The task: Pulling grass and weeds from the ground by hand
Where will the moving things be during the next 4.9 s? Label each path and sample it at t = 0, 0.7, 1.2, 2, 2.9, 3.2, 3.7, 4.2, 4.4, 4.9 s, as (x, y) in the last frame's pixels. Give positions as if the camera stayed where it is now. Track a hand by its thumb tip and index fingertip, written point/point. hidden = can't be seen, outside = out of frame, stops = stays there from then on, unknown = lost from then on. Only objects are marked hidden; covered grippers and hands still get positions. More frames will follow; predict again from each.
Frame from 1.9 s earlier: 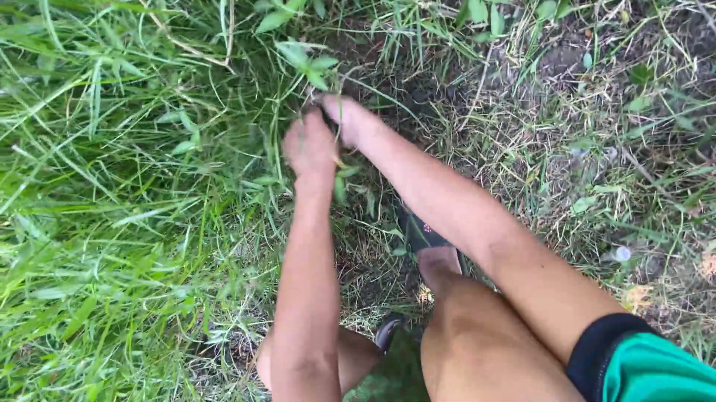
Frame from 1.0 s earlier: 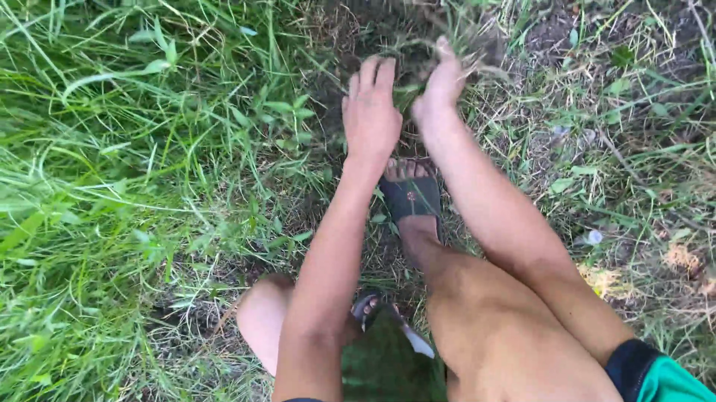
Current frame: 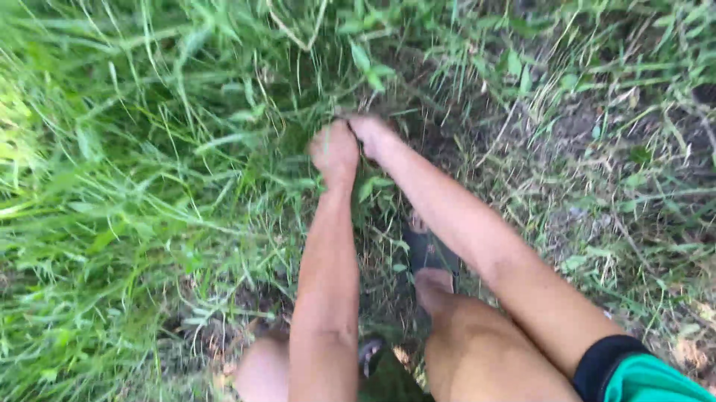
bunch of grass and weeds with roots: (360, 128) (369, 138) (375, 127) (478, 160) (360, 170) (374, 153) (408, 160) (346, 195) (342, 191) (349, 194)
left hand: (341, 126)/(342, 131) (361, 189)/(357, 188) (350, 111)/(348, 135) (450, 168)/(451, 149) (348, 174)/(344, 168) (371, 178)/(367, 169) (361, 203)/(345, 167) (318, 208)/(309, 204) (325, 215)/(324, 213) (327, 213)/(327, 218)
right hand: (346, 120)/(337, 123) (355, 127)/(350, 129) (367, 115)/(362, 118) (485, 138)/(482, 138) (349, 154)/(342, 156) (370, 144)/(364, 149) (392, 160)/(393, 160) (328, 188)/(334, 190) (325, 183)/(326, 184) (338, 174)/(331, 178)

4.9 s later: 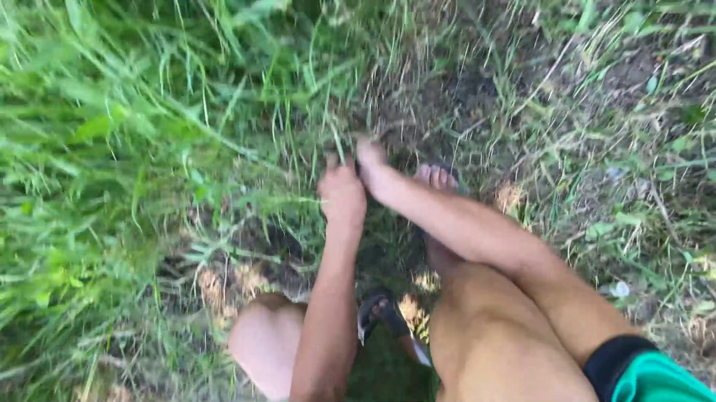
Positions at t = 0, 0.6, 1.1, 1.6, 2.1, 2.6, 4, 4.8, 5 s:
bunch of grass and weeds with roots: (369, 147) (386, 138) (394, 133) (599, 49) (480, 52) (430, 43) (401, 28) (408, 32) (413, 31)
left hand: (349, 161)/(348, 168) (379, 156)/(368, 124) (380, 127)/(360, 119) (612, 97)/(574, 0) (502, 49)/(501, 29) (394, 15)/(384, 14) (401, 66)/(393, 38) (410, 18)/(378, 6) (419, 40)/(394, 32)
right hand: (360, 124)/(351, 128) (380, 132)/(361, 136) (385, 133)/(369, 144) (631, 55)/(580, 3) (489, 32)/(476, 30) (425, 24)/(415, 27) (396, 21)/(383, 27) (395, 8)/outside (420, 19)/(379, 24)

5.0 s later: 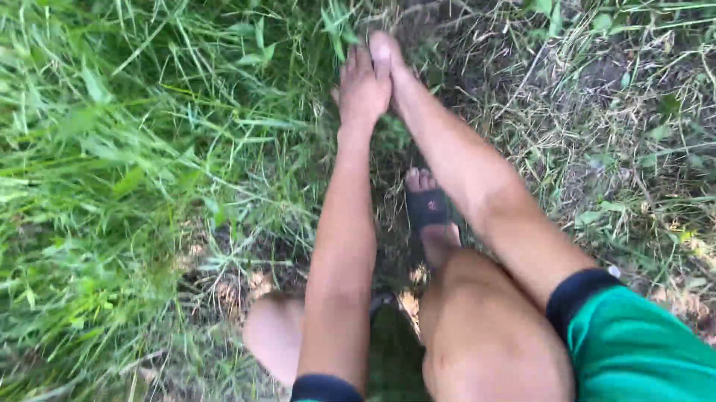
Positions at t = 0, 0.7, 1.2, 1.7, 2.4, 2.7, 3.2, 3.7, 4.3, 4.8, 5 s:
bunch of grass and weeds with roots: (380, 50) (511, 81) (481, 85) (378, 70) (518, 76) (399, 93) (342, 63) (351, 93) (364, 88) (494, 88) (508, 98)
left hand: (385, 60)/(363, 52) (504, 98)/(496, 60) (394, 65)/(385, 31) (352, 62)/(350, 68) (499, 112)/(514, 59) (346, 46)/(335, 20) (324, 68)/(323, 78) (339, 109)/(336, 107) (352, 118)/(349, 114) (454, 130)/(456, 96) (393, 103)/(388, 71)
right hand: (386, 38)/(349, 44) (511, 85)/(493, 75) (464, 77)/(483, 71) (369, 51)/(353, 55) (541, 69)/(521, 57) (386, 84)/(381, 93) (319, 37)/(308, 51) (340, 62)/(331, 71) (367, 95)/(357, 102) (492, 91)/(480, 88) (511, 75)/(518, 65)

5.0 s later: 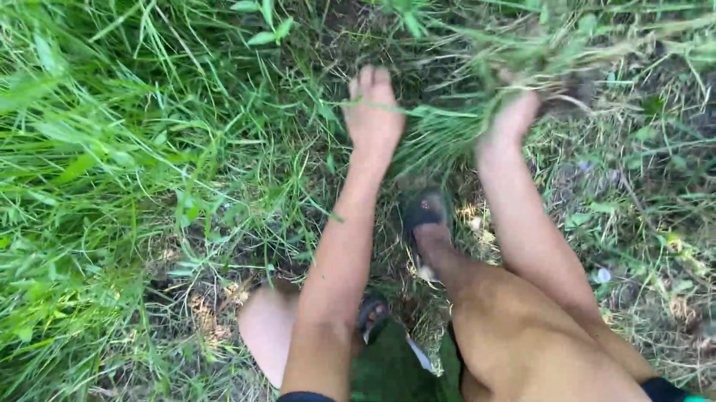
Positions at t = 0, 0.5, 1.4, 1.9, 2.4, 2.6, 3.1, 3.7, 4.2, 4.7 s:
bunch of grass and weeds with roots: (503, 95) (513, 140) (395, 105) (330, 99) (386, 104) (466, 97) (337, 103) (326, 115) hidden hidden
left hand: (386, 98)/(381, 65) (477, 99)/(493, 122) (355, 92)/(338, 51) (300, 108)/(299, 111) (370, 136)/(366, 126) (430, 146)/(429, 101) (293, 105)/(292, 109) (302, 132)/(304, 119) unknown
right hand: (506, 71)/(513, 61) (509, 114)/(494, 121) (395, 110)/(388, 105) (316, 89)/(299, 98) (373, 107)/(374, 100) (440, 90)/(443, 85) (335, 108)/(327, 113) (308, 91)/(307, 94) unknown

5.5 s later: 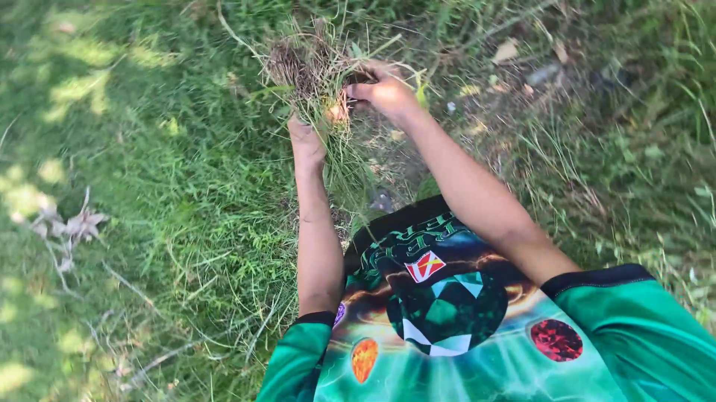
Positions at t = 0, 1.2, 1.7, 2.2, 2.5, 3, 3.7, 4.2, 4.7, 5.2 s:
bunch of grass and weeds with roots: (319, 95) (609, 158) (615, 185) (668, 172) (650, 169) (670, 183) (686, 210) (700, 202) (692, 183) (661, 178)
left hand: (328, 112)/(320, 96) (604, 172)/(542, 145) (619, 196)/(598, 188) (664, 187)/(644, 157) (642, 188)/(643, 162) (669, 200)/(651, 165) (712, 248)/(684, 216) (694, 216)/(658, 193) (701, 190)/(667, 184) (660, 183)/(628, 186)
right hand: (347, 88)/(344, 74) (647, 177)/(662, 165) (701, 228)/(710, 220) outside (698, 183)/(701, 178) outside (712, 228)/outside outside outside (686, 205)/(696, 199)

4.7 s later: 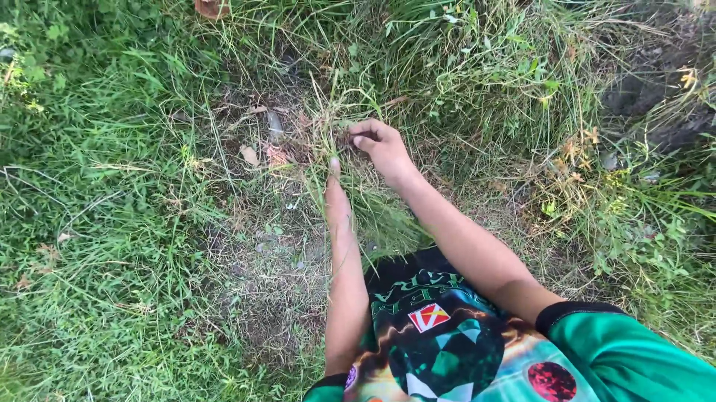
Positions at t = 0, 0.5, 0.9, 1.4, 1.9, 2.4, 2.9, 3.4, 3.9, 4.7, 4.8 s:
bunch of grass and weeds with roots: (330, 156) (328, 167) (323, 167) (344, 82) hidden hidden hidden hidden hidden hidden hidden
left hand: (333, 161)/(336, 156) (328, 176)/(337, 176) (326, 173)/(310, 176) (355, 77)/(344, 95) outside (361, 82)/(350, 77) (302, 240)/(296, 237) (246, 327)/(243, 326) (177, 381)/(175, 388) unknown
right hand: (356, 139)/(352, 132) (352, 153)/(348, 145) (334, 147)/(334, 143) (392, 31)/(391, 31) outside/(400, 2) outside (280, 179)/(282, 207) (187, 283)/(201, 302) (172, 357)/(174, 355) outside outside

